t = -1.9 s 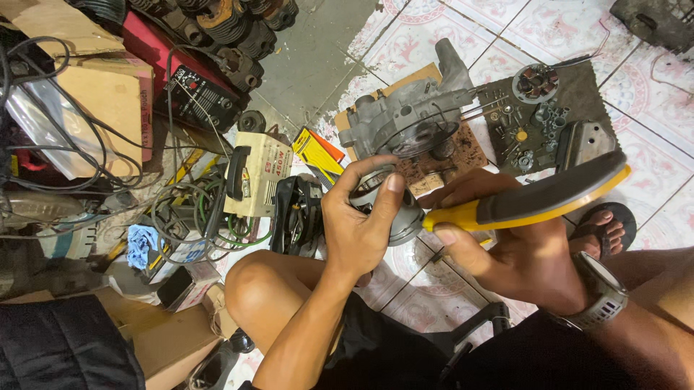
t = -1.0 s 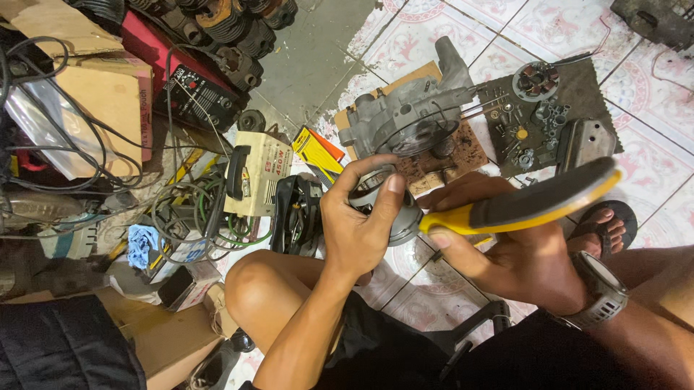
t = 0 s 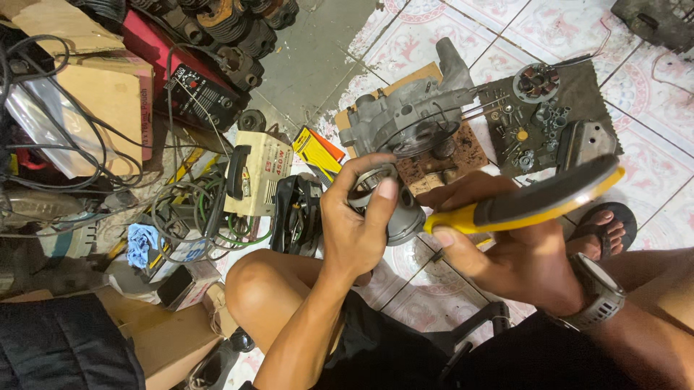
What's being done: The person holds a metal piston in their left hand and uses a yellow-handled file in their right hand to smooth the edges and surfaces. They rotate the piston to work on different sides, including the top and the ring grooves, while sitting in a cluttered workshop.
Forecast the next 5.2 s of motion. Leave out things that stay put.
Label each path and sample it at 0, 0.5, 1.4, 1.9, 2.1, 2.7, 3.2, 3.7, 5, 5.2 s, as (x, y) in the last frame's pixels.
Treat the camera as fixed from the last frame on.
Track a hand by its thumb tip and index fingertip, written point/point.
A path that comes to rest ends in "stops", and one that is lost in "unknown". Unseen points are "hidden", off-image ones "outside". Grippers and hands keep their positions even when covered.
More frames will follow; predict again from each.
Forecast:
silver metal piston: (387, 206) (389, 203) (386, 189) (401, 185) (412, 187) (411, 195) (413, 194) stops
yellow and black utility knife (file tool): (524, 204) (527, 204) (565, 195) (566, 231) (575, 230) (569, 240) (569, 244) (565, 249) (552, 268) (556, 270)
left hand: (388, 181)/(391, 160) (402, 183)/(390, 160) (383, 178)/(371, 149) (392, 202)/(368, 188) (412, 200)/(389, 152) (430, 218)/(396, 155) (440, 225)/(394, 156) (436, 220)/(401, 157) (438, 217)/(400, 155) (443, 217)/(402, 152)
right hand: (440, 234)/(444, 207) (445, 238)/(453, 205) (472, 211)/(485, 180) (469, 215)/(479, 181) (475, 219)/(486, 181) (472, 227)/(477, 194) (481, 224)/(483, 196) (483, 227)/(483, 198) (480, 236)/(488, 205) (486, 241)/(484, 206)

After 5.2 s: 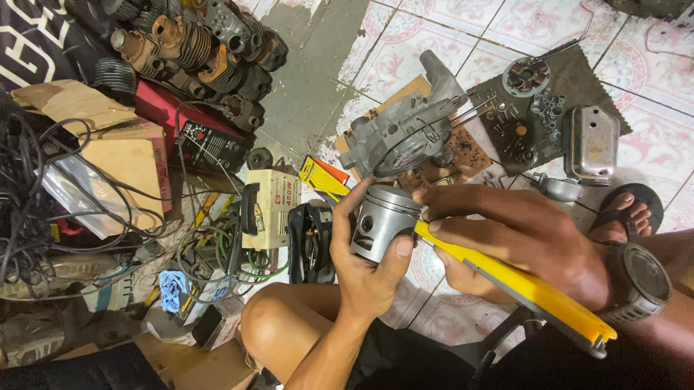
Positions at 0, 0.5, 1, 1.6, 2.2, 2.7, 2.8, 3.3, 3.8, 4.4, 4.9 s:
yellow and black utility knife (file tool): (510, 281) (495, 294) (493, 295) (494, 299) (493, 295) (499, 294) (498, 283) (500, 260) (495, 253) (495, 257) (499, 269)
left hand: (405, 241)/(369, 182) (413, 235)/(369, 182) (410, 237)/(366, 188) (410, 237)/(369, 187) (411, 240)/(371, 188) stops
right hand: (445, 260)/(436, 227) (447, 264)/(426, 237) (439, 271)/(425, 237) (445, 259)/(431, 219) (441, 254)/(425, 218) (455, 258)/(431, 229) (438, 265)/(435, 232) (443, 259)/(430, 224) (437, 252)/(429, 220) (446, 259)/(430, 222) (458, 252)/(433, 226)

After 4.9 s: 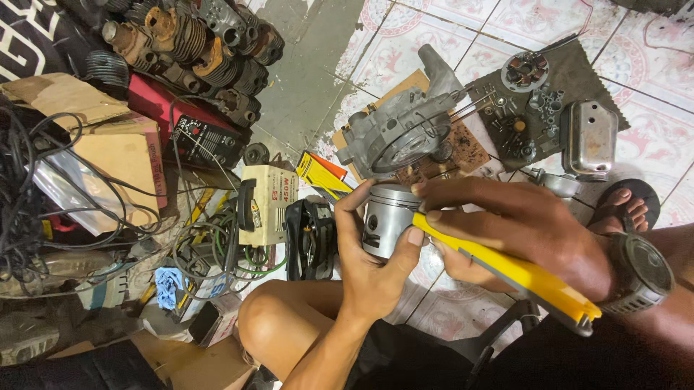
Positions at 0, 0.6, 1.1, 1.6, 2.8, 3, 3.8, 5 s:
silver metal piston: (389, 221) (388, 223) (391, 223) (392, 224) (406, 225) (397, 222) (389, 227) (391, 228)
yellow and black utility knife (file tool): (503, 266) (504, 294) (507, 309) (512, 311) (566, 240) (569, 223) (525, 261) (515, 275)
left hand: (413, 234)/(374, 188) (410, 239)/(368, 186) (410, 241)/(370, 186) (410, 241)/(373, 186) (407, 231)/(394, 174) (380, 215)/(389, 178) (350, 208)/(391, 180) (354, 211)/(391, 182)
right hand: (461, 249)/(435, 222) (447, 266)/(428, 236) (450, 261)/(426, 223) (450, 260)/(429, 221) (465, 241)/(476, 221) (468, 239)/(472, 209) (446, 252)/(436, 229) (442, 257)/(428, 235)

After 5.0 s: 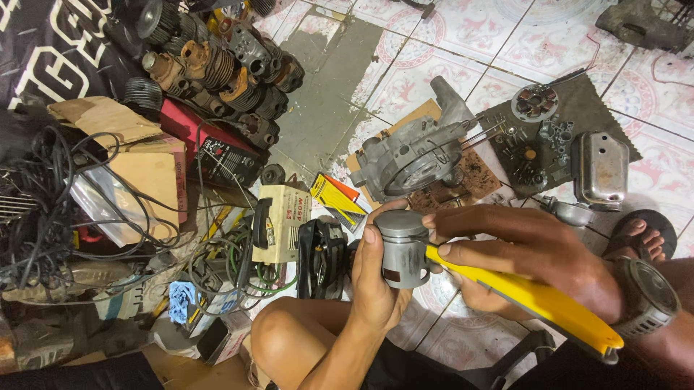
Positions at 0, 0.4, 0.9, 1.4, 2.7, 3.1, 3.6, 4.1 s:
yellow and black utility knife (file tool): (520, 294) (517, 294) (521, 295) (523, 297) (510, 289) (502, 284) (505, 288) (504, 289)
right hand: (452, 275)/(439, 253) (455, 284)/(440, 256) (458, 292)/(441, 257) (464, 293)/(440, 259) (482, 288)/(438, 252) (464, 290)/(433, 252) (461, 286)/(435, 254) (477, 279)/(433, 250)

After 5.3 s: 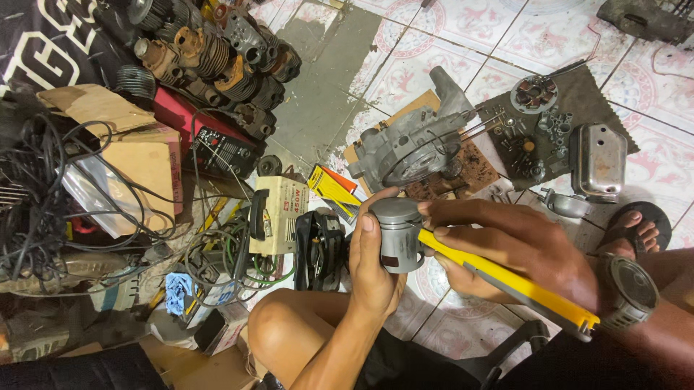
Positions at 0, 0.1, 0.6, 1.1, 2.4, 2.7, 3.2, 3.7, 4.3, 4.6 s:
yellow and black utility knife (file tool): (505, 281) (503, 280) (503, 293) (502, 284) (526, 247) (527, 238) (528, 246) (535, 255) (569, 241) (545, 257)
left hand: (368, 219)/(394, 194) (367, 219)/(394, 196) (369, 217)/(401, 194) (368, 217)/(396, 196) (372, 213)/(423, 204) (377, 216)/(429, 205) (377, 216)/(436, 221) (368, 216)/(420, 205) (353, 217)/(405, 194) (355, 215)/(403, 190)
right hand: (448, 269)/(436, 237) (469, 264)/(436, 235) (451, 276)/(436, 245) (449, 270)/(434, 231) (454, 259)/(451, 225) (454, 245)/(453, 215) (459, 246)/(452, 221) (466, 253)/(456, 232) (476, 241)/(478, 210) (463, 260)/(459, 237)

